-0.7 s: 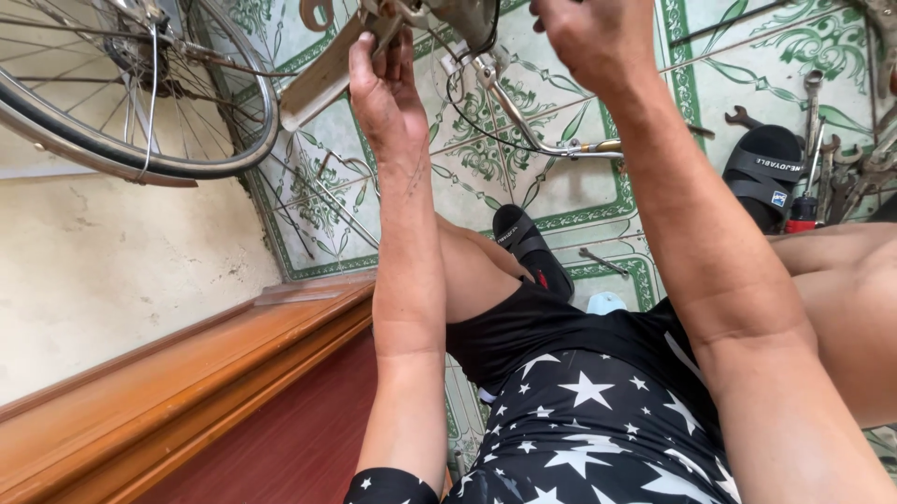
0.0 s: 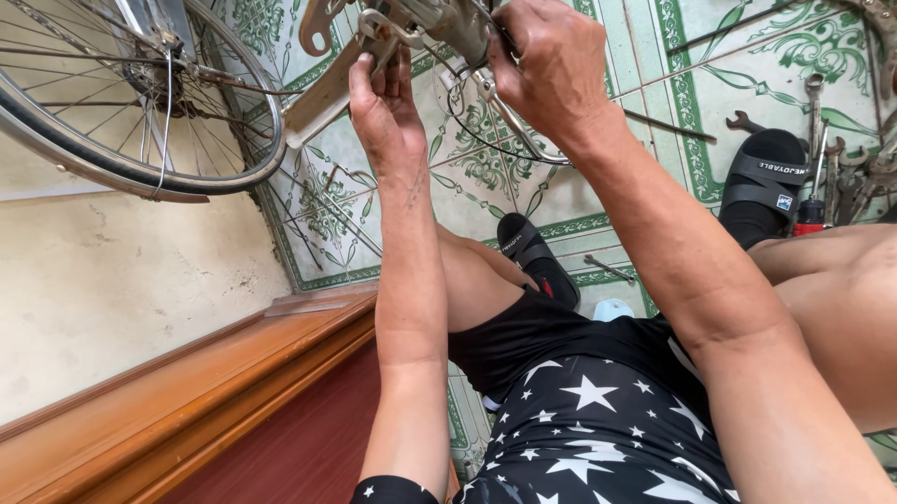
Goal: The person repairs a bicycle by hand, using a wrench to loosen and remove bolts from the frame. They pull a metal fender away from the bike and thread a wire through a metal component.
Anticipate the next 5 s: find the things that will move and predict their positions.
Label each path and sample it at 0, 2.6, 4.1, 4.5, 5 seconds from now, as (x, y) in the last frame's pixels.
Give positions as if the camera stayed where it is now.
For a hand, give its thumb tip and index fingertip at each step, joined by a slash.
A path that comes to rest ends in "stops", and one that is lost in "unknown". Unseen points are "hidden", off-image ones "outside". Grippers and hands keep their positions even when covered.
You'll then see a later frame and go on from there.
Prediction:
small steel wrench: (489, 20) hidden hidden (481, 3) outside
right hand: (497, 33)/(504, 33) (491, 23)/(498, 48) outside (501, 34)/(504, 24) (493, 18)/outside

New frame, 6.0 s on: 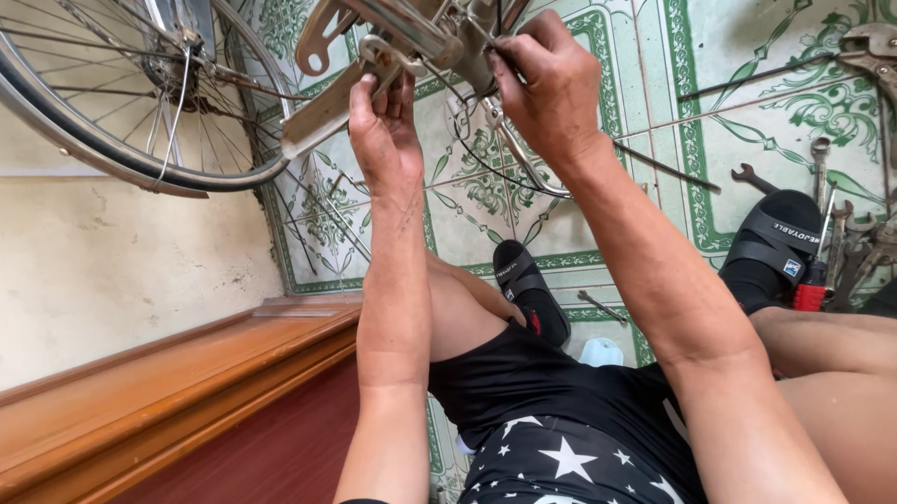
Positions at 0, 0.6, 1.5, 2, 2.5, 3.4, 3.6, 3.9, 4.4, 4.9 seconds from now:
small steel wrench: (488, 38) (509, 87) outside outside (836, 115) (545, 66) (493, 58) (495, 53) (516, 37) (507, 31)
left hand: (363, 83)/(376, 79) (368, 93)/(378, 81) (378, 111)/(389, 98) (366, 78)/(377, 62) (370, 67)/(385, 49) (373, 57)/(383, 42) (372, 58)/(381, 40) (372, 60)/(384, 45) (363, 62)/(377, 46) (359, 65)/(373, 48)
right hand: (495, 57)/(499, 47) (490, 109)/(509, 88) outside unknown

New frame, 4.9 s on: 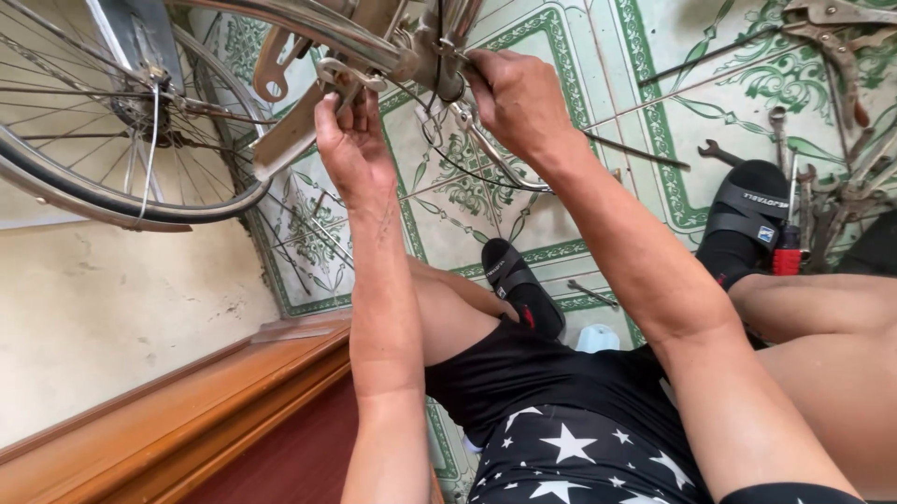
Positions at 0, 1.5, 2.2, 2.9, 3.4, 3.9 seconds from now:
right hand: (468, 70)/(466, 59) (464, 64)/(453, 42) (463, 70)/(452, 54) unknown

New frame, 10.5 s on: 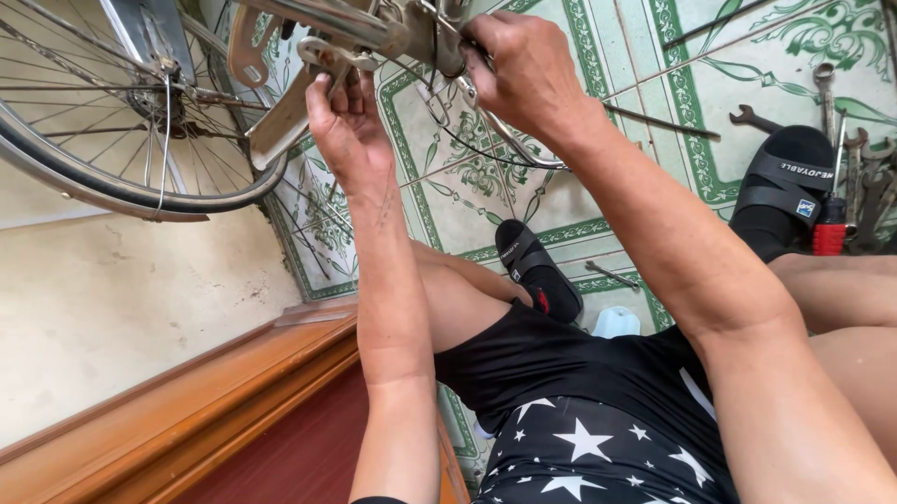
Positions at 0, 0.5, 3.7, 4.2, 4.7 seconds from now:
left hand: (318, 80)/(331, 84) (318, 79)/(329, 78) (324, 77)/(342, 73) (322, 74)/(345, 71) (327, 78)/(337, 60)
right hand: (468, 52)/(470, 40) (451, 36)/(445, 23) unknown

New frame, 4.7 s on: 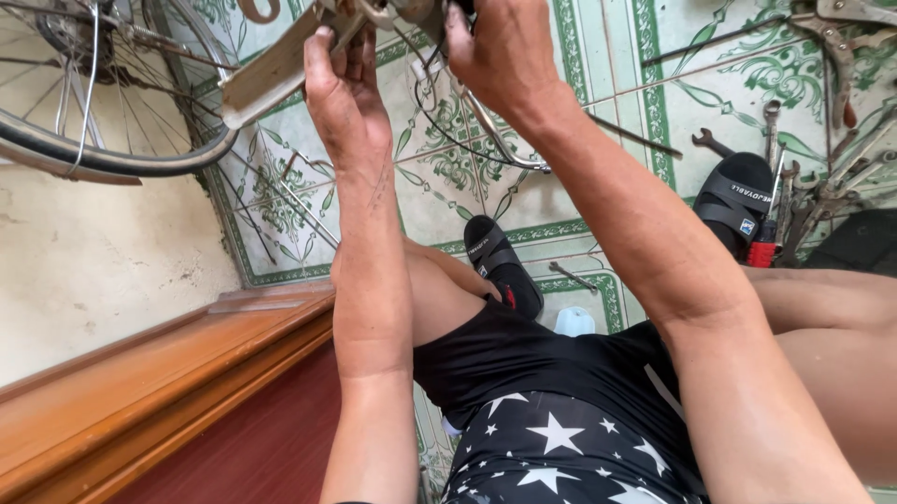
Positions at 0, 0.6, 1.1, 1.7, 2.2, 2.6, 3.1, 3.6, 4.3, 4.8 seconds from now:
left hand: (317, 39)/(328, 21) (318, 37)/(332, 19) (318, 35)/(335, 21) (303, 38)/(317, 33) (309, 39)/(325, 48) (310, 41)/(324, 53) (309, 39)/(323, 33) (309, 40)/(325, 30) (322, 37)/(334, 19) (333, 32)/(344, 20)
right hand: (454, 10)/outside (461, 10)/(463, 1) (468, 19)/outside (465, 2)/outside stops

